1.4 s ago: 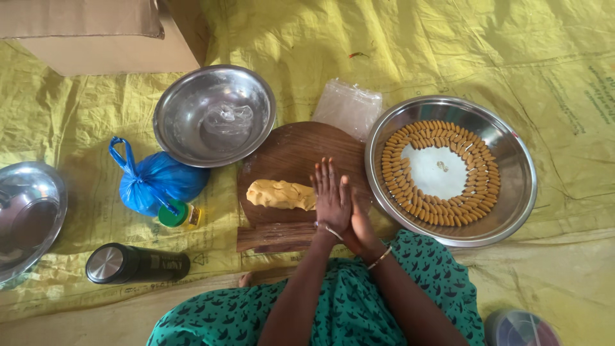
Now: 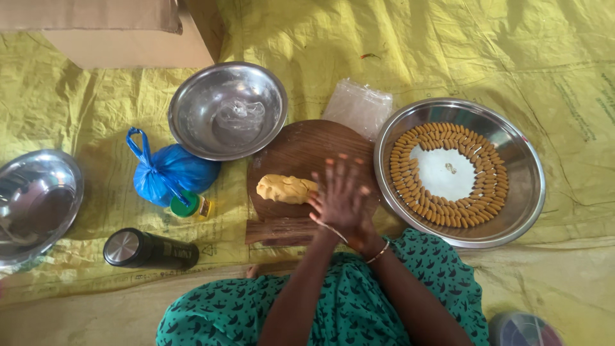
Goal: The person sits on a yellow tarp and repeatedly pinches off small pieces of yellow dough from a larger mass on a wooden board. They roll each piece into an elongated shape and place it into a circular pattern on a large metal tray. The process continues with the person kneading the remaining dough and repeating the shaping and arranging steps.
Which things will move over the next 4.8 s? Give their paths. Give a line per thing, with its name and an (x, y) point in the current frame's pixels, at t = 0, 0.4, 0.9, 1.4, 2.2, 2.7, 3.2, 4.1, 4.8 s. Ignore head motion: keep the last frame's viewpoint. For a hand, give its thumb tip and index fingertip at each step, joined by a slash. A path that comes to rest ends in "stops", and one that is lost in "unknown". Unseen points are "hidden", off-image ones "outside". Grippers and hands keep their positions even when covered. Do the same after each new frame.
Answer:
large yellow dough log: (287, 189) (294, 190) (288, 171) (278, 179) stops
ridged wooden shaping board: (283, 232) (283, 232) (283, 232) (289, 225) (274, 209) stops
small yellow dough piece: hidden (349, 188) (355, 179) (343, 201) (287, 205) (278, 205) (284, 204) (297, 206) (299, 203)
left hand: (365, 198)/(353, 172) (296, 203)/(298, 177) (289, 189)/(268, 165) (268, 222)/(261, 219) (269, 194)/(275, 190) (271, 195)/(276, 189) (271, 198)/(275, 193) (269, 199)/(274, 193) (266, 195)/(271, 191)
right hand: (367, 190)/(343, 174) (353, 189)/(346, 182) (361, 179)/(353, 178) (344, 199)/(342, 206) (289, 204)/(291, 202) (281, 206)/(289, 207) (287, 205)/(294, 205) (301, 201)/(306, 203) (303, 203)/(304, 205)

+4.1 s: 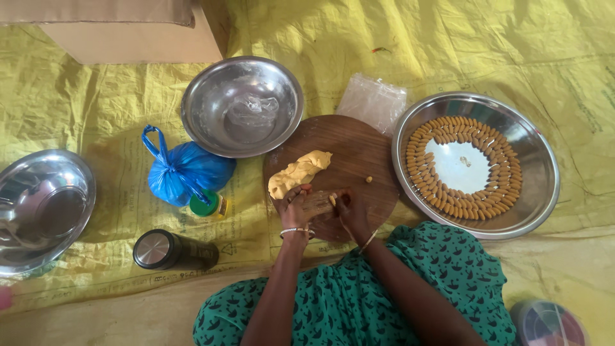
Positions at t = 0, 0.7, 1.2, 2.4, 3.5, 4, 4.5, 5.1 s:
small yellow dough piece: (369, 179) (369, 179) hidden (322, 198) (335, 195) (334, 197) (340, 195) hidden
small yellow dough piece: (332, 200) (334, 197) (351, 184) stops
right hand: (334, 195)/(338, 197) (336, 197)/(337, 199) (372, 188)/(363, 175) (320, 197)/(326, 197) (333, 193)/(335, 196) (331, 196)/(336, 197) (340, 191)/(334, 192) (382, 176)/(378, 182)

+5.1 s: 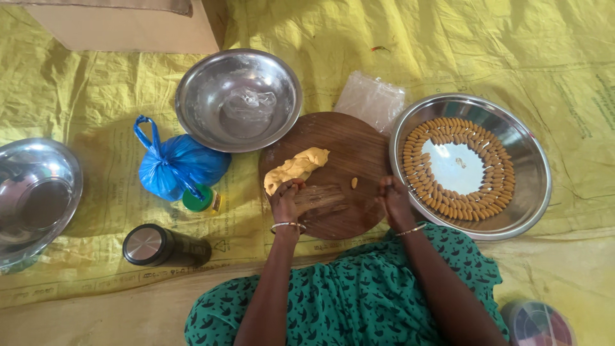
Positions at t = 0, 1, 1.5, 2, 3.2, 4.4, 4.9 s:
right hand: (385, 175)/(381, 181) (365, 179)/(361, 175) (366, 179)/(359, 174) (364, 181)/(357, 176) (368, 177)/(362, 175) (367, 177)/(358, 176) (365, 177)/(357, 177)

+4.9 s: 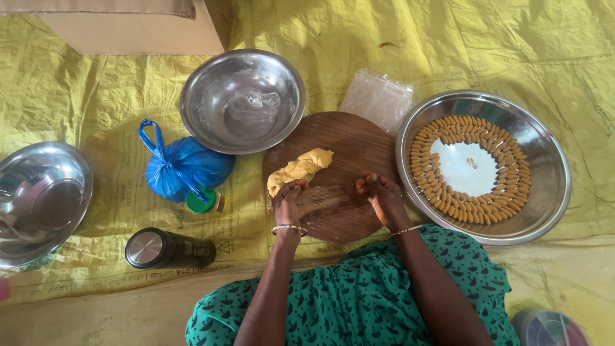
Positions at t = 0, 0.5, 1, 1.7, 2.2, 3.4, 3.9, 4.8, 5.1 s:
small yellow dough piece: (367, 180) (366, 180) (366, 181) (362, 183) (365, 181) hidden hidden (352, 188) (343, 194)
right hand: (372, 177)/(364, 177) (367, 182)/(362, 175) (371, 178)/(362, 178) (363, 184)/(360, 178) (368, 179)/(361, 179) (368, 178)/(363, 180) (366, 178)/(361, 180) (353, 186)/(350, 186) (344, 191)/(342, 192)

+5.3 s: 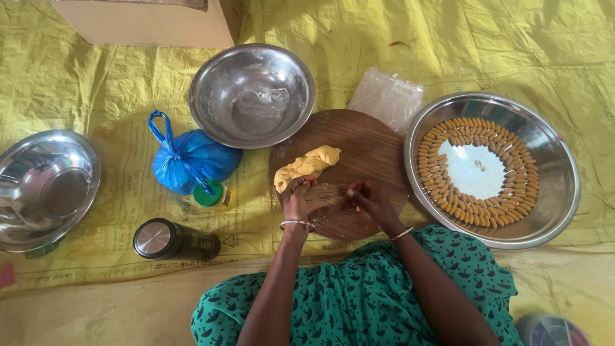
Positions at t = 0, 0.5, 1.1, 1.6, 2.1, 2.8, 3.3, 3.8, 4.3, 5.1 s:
small yellow dough piece: (350, 192) (333, 194) (327, 196) (322, 197) (326, 202) (336, 197) (339, 197) (362, 185) (352, 184) (352, 184)
small yellow dough piece: (365, 182) (365, 182) (365, 182) (365, 182) (365, 182) (365, 182) (365, 182) (364, 188) (363, 193) (384, 191)
left hand: (307, 184)/(314, 179) (306, 183)/(313, 179) (307, 183)/(313, 178) (306, 185)/(311, 180) (304, 188)/(310, 184) (306, 188)/(313, 183) (307, 185)/(314, 181) (307, 182)/(313, 179) (307, 183)/(315, 179) (293, 209)/(290, 203)
right hand: (351, 190)/(349, 193) (333, 195)/(330, 191) (319, 198)/(324, 196) (321, 196)/(328, 196) (327, 196)/(336, 200) (337, 193)/(345, 195) (341, 193)/(343, 197) (361, 185)/(360, 180) (364, 195)/(367, 192) (389, 193)/(383, 187)

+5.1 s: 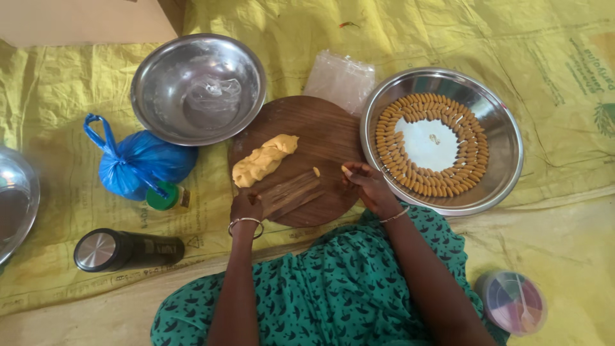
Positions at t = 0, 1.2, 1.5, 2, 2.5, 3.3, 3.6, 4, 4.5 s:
ridged wooden shaping board: (286, 195) (275, 201) (275, 201) (275, 203) (272, 205) (272, 208) (272, 206) stops
small yellow dough piece: (316, 172) (316, 172) (316, 172) (316, 172) (317, 171) (399, 124) (400, 123) (400, 122) hidden
small yellow dough piece: (346, 170) (400, 123) (399, 126) hidden hidden hidden hidden hidden hidden
left hand: (258, 198)/(255, 193) (312, 200)/(308, 178) (310, 199)/(307, 177) (313, 197)/(308, 176) (319, 196)/(307, 177) (305, 198)/(305, 180) (306, 201)/(305, 179) (308, 207)/(305, 178) (313, 195)/(306, 173)
right hand: (350, 172)/(345, 167) (400, 123)/(400, 117) (404, 127)/(398, 122) (336, 153)/(326, 149) (324, 173)/(317, 166) (403, 125)/(399, 120) (402, 126)/(400, 121) (404, 124)/(401, 116) (308, 151)/(295, 130)

